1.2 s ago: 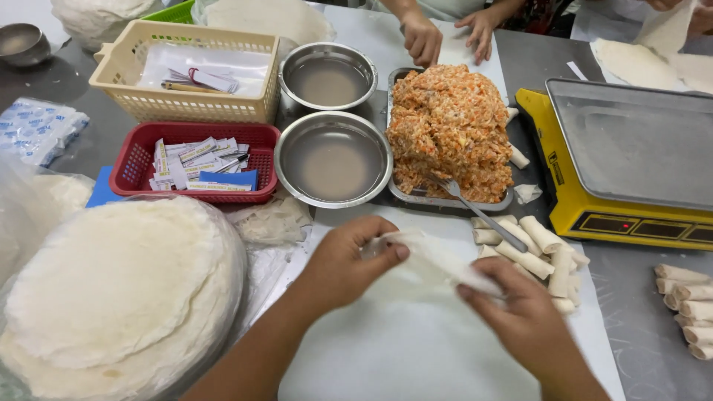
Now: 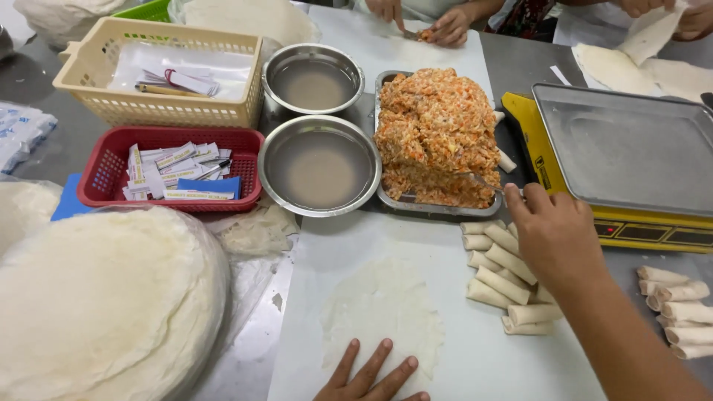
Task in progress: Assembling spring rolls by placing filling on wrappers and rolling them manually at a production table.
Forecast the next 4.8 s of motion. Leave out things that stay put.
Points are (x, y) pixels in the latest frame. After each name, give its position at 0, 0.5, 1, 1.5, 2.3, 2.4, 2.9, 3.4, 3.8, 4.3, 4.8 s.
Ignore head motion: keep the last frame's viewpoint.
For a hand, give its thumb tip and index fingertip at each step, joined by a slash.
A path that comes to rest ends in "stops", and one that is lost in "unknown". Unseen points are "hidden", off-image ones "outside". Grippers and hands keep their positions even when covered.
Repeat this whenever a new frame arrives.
metal fork: (496, 189) (489, 200) (488, 236) (413, 384) (475, 204) (473, 207) (441, 369) (421, 370) (484, 189) (500, 212) (500, 212)
portion of orange filling: hidden hidden (444, 228) (374, 373) (382, 379) (382, 379) (386, 376) (390, 376) (387, 363) (378, 376) (379, 356)
right hand: (531, 217)/(510, 184) (535, 222)/(508, 203) (534, 260)/(510, 238) outside/(437, 375) (519, 234)/(487, 207) (509, 231)/(480, 205) (504, 400)/(458, 362) (464, 366)/(439, 365) (518, 223)/(501, 197) (380, 381)/(390, 378) (416, 335)/(409, 315)

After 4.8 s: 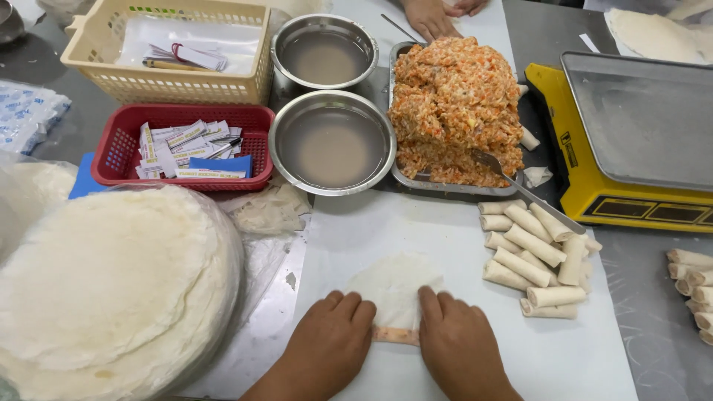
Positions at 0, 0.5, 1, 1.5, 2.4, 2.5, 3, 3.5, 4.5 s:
thin spring roll wrapper: (397, 306) (404, 302) (411, 304) (399, 301) (406, 284) (409, 282) (398, 345) (395, 351) (392, 351)
left hand: (368, 322)/(364, 325) (364, 336)/(362, 326) (380, 345)/(394, 332) (388, 330)/(393, 325) (385, 298)/(394, 291) (376, 297)/(392, 289) (386, 362)/(388, 347) (375, 362)/(383, 354) (377, 356)/(376, 350)
right hand: (432, 314)/(425, 294) (386, 355)/(380, 330) (432, 352)/(424, 327) (405, 351)/(402, 332) (413, 271)/(411, 262) (415, 258)/(413, 255) (417, 197)/(384, 166) (473, 294)/(392, 308) (401, 360)/(402, 351)

